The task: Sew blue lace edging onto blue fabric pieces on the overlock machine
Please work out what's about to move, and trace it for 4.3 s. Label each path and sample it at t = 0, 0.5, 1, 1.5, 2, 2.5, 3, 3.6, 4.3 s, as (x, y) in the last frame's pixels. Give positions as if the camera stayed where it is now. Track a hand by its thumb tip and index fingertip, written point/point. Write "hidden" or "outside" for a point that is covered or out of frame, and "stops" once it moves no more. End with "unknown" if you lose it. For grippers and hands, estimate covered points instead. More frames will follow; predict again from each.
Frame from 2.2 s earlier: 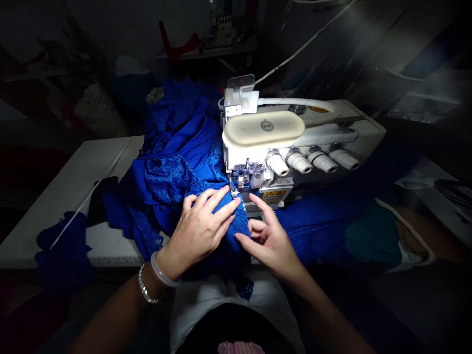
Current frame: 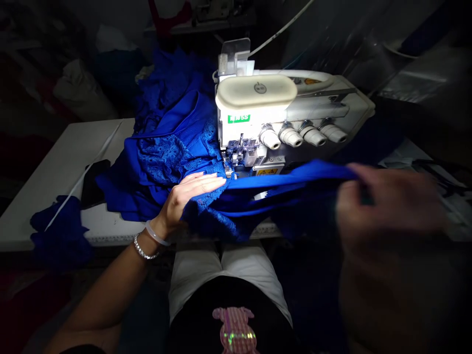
blue fabric piece with lace trim: (214, 187) (208, 184) (198, 180) (204, 183) (207, 178) (201, 180) (207, 180) (208, 174) (200, 182)
blue lace edging strip: (208, 204) (187, 205) (214, 206) (228, 209) (229, 198) (203, 201) (224, 200) (232, 196) (219, 223)
left hand: (213, 203)/(226, 185) (196, 192)/(219, 179) (209, 203)/(224, 186) (231, 250)/(242, 244) (232, 233)/(241, 229) (200, 177)/(203, 171) (226, 238)/(241, 231) (229, 227)/(239, 221) (215, 201)/(223, 189)
right hand: (339, 186)/(331, 168) (325, 171)/(319, 190) (223, 210)/(224, 213) (227, 227)/(216, 209) (228, 209)/(218, 201) (229, 211)/(233, 220) (234, 211)/(222, 196) (235, 198)/(225, 196) (229, 202)/(221, 199)

